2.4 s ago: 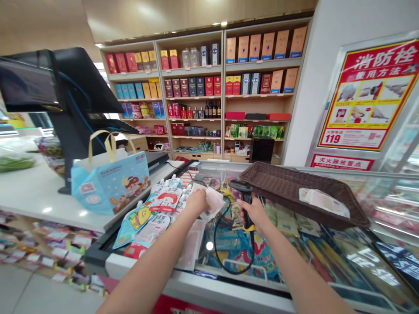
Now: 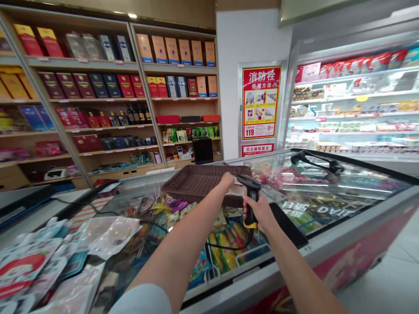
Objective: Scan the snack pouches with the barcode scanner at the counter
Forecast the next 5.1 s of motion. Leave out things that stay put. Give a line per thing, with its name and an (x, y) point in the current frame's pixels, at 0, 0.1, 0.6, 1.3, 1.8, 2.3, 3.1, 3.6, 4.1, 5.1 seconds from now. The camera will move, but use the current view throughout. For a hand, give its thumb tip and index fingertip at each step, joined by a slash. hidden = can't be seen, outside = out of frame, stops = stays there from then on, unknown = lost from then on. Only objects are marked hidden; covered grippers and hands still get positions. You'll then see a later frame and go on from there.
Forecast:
black and yellow barcode scanner: (251, 197) (250, 198) (200, 209) (157, 227) (157, 229) (153, 231) (181, 204) (234, 190) (227, 194) (159, 224)
flat pale pink snack packet: (117, 236) (117, 236) (117, 236) (124, 240) (125, 221) (120, 216) (151, 195) (224, 180) (241, 185) (241, 185)
left hand: (236, 177)/(236, 177) (232, 179)/(234, 179) (174, 188)/(171, 185) (125, 234)/(118, 235) (117, 218)/(118, 218) (109, 216)/(108, 217) (140, 195)/(141, 194) (222, 171)/(223, 170) (200, 177)/(198, 174) (128, 226)/(125, 227)
right hand: (240, 195)/(247, 196) (238, 197)/(244, 197) (187, 211)/(195, 207) (142, 234)/(156, 228) (141, 237)/(156, 229) (141, 245)/(150, 238) (169, 209)/(178, 203) (224, 191)/(231, 192) (215, 195)/(221, 193) (144, 231)/(158, 226)

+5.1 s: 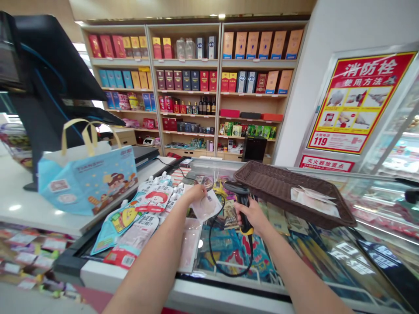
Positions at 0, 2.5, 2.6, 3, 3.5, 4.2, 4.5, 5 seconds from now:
black and yellow barcode scanner: (242, 202) (342, 204) (335, 202) (271, 194) (228, 202) (229, 208) stops
flat pale pink snack packet: (206, 206) hidden (301, 192) (318, 193) stops
flat pale pink snack packet: (194, 193) (194, 193) (194, 193) (194, 193) (196, 200) (204, 196) (207, 194) (211, 198)
right hand: (232, 203)/(238, 204) (327, 198)/(330, 201) (322, 198)/(324, 200) (262, 191)/(264, 190) (218, 202)/(223, 201) (220, 210)/(224, 206) stops

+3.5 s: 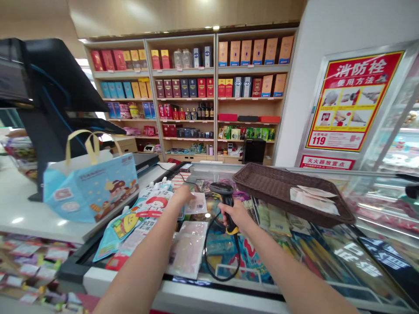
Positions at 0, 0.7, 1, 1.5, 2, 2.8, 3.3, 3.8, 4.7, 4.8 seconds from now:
black and yellow barcode scanner: (227, 203) (228, 209) (228, 208) (229, 207) (227, 208) (231, 206) (296, 188) (310, 194) (228, 200) (229, 200)
flat pale pink snack packet: (196, 203) (204, 199) (207, 197) (211, 200) (199, 182) (202, 182) (270, 172) (317, 192) stops
right hand: (217, 204)/(223, 203) (219, 211)/(224, 208) (219, 212)/(224, 207) (220, 211)/(224, 207) (220, 214)/(225, 211) (222, 209)/(227, 208) (285, 187)/(286, 187) (298, 192)/(301, 194) (218, 202)/(225, 203) (218, 202)/(226, 204)

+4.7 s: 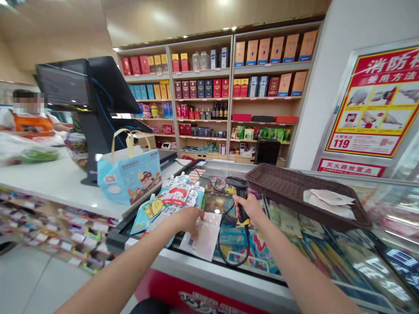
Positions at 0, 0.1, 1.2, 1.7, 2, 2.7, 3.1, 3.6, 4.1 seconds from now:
black and yellow barcode scanner: (240, 195) (241, 195) (243, 199) (243, 198) (267, 190) (333, 197) (291, 191) (245, 191) (246, 196)
flat pale pink snack packet: (202, 235) (202, 234) (220, 176) (221, 175) (240, 169) (346, 195) (331, 196) stops
left hand: (196, 238)/(202, 223) (195, 233)/(198, 224) (217, 182)/(214, 182) (217, 183)/(214, 182) (236, 176)/(234, 174) (317, 193)/(318, 193) (246, 190)/(246, 185) (203, 221)/(205, 213) unknown
right hand: (231, 196)/(237, 198) (231, 196)/(238, 198) (234, 201)/(239, 202) (234, 202)/(238, 201) (258, 189)/(261, 188) (320, 193)/(325, 198) (281, 188)/(282, 187) (236, 191)/(242, 195) (237, 199)/(243, 199)

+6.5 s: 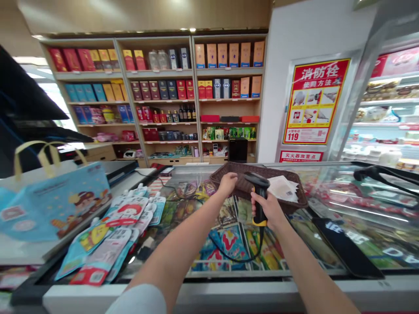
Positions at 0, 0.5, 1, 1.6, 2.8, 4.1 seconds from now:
black and yellow barcode scanner: (260, 194) (204, 197) (198, 206) (198, 201) (198, 205) (237, 191)
red and white spout pouch: (127, 211) (132, 206) (154, 196) (175, 186) (169, 183) (221, 175)
left hand: (238, 177)/(237, 175) (148, 205)/(139, 201) unknown
right hand: (249, 193)/(253, 191) (194, 198)/(202, 199) (187, 207)/(195, 207) (188, 207)/(196, 203) (189, 213)/(196, 211) (227, 192)/(231, 191)

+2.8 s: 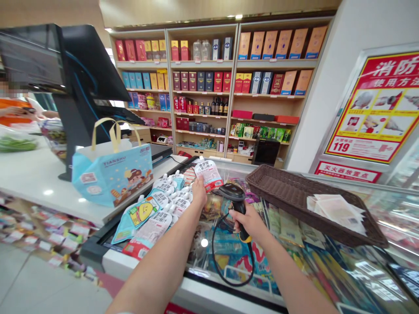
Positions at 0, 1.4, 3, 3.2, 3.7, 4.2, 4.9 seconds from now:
black and yellow barcode scanner: (238, 205) (286, 201) (242, 207) (241, 207) (242, 212) (241, 212) (300, 197)
red and white spout pouch: (209, 174) (264, 177) (261, 179) (261, 179) (261, 179) (261, 179) hidden
red and white spout pouch: (181, 203) (181, 203) (192, 201) (213, 186) (210, 185) (210, 185) (264, 172)
left hand: (201, 174)/(204, 174) (245, 169)/(242, 164) (197, 193)/(192, 188) (208, 176)/(202, 177) (201, 173)/(199, 176) (201, 173)/(199, 177) (251, 163)/(252, 164)
right hand: (229, 211)/(233, 209) (275, 199)/(277, 197) (232, 208)/(238, 209) (231, 209)/(237, 208) (234, 217)/(240, 214) (233, 217)/(238, 215) (288, 196)/(292, 194)

